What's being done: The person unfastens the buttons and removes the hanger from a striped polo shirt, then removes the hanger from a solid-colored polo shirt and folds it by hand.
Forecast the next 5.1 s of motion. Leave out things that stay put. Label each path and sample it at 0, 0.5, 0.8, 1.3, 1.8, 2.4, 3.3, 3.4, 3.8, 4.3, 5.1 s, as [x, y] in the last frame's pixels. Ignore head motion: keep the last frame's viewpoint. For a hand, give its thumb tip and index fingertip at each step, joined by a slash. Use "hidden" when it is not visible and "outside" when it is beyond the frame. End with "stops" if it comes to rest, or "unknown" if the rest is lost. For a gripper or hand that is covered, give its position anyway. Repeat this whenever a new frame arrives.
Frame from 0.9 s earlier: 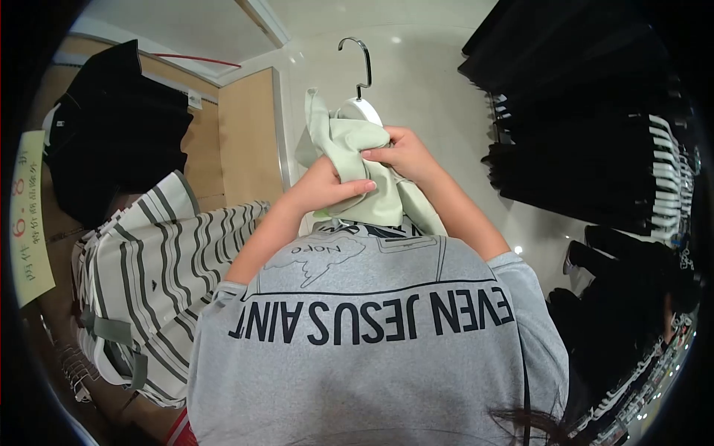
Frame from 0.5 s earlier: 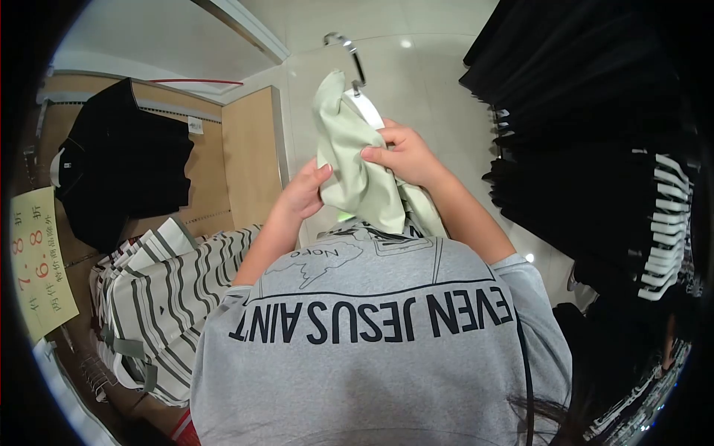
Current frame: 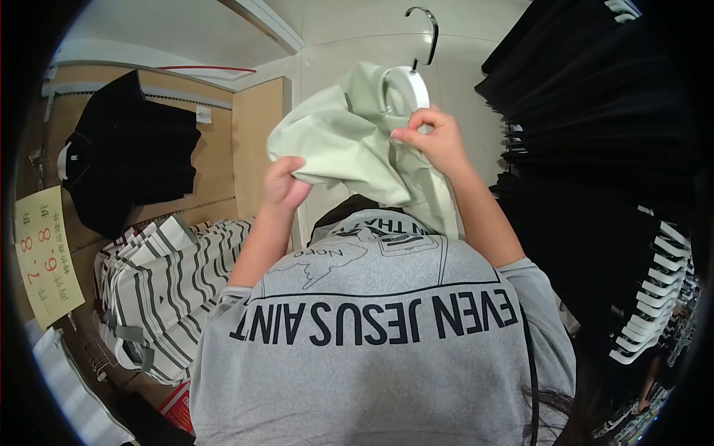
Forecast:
light green polo shirt: [363, 151] [332, 117] [275, 81] [229, 76] [212, 40] [210, 87] [212, 222] [220, 224] [220, 247] [207, 273] [294, 350]
white hanger with metal hook: [413, 84] [329, 64] [290, 28] [215, 40] [209, 29] [179, 74] [154, 217] [165, 234] [173, 275] [181, 298] [288, 372]
left hand: [301, 160]/[311, 127] [299, 106]/[311, 79] [237, 86]/[249, 64] [225, 67]/[239, 61] [184, 46]/[200, 31] [206, 106]/[216, 113] [255, 268]/[253, 255] [255, 257]/[264, 246] [250, 250]/[261, 238] [237, 291]/[239, 290] [293, 368]/[301, 374]
right hand: [394, 138]/[412, 136] [338, 106]/[332, 97] [291, 63]/[296, 60] [225, 69]/[224, 61] [229, 44]/[220, 42] [202, 72]/[200, 70] [177, 202]/[174, 206] [185, 215]/[182, 219] [184, 248]/[181, 253] [185, 271]/[185, 278] [284, 346]/[285, 351]

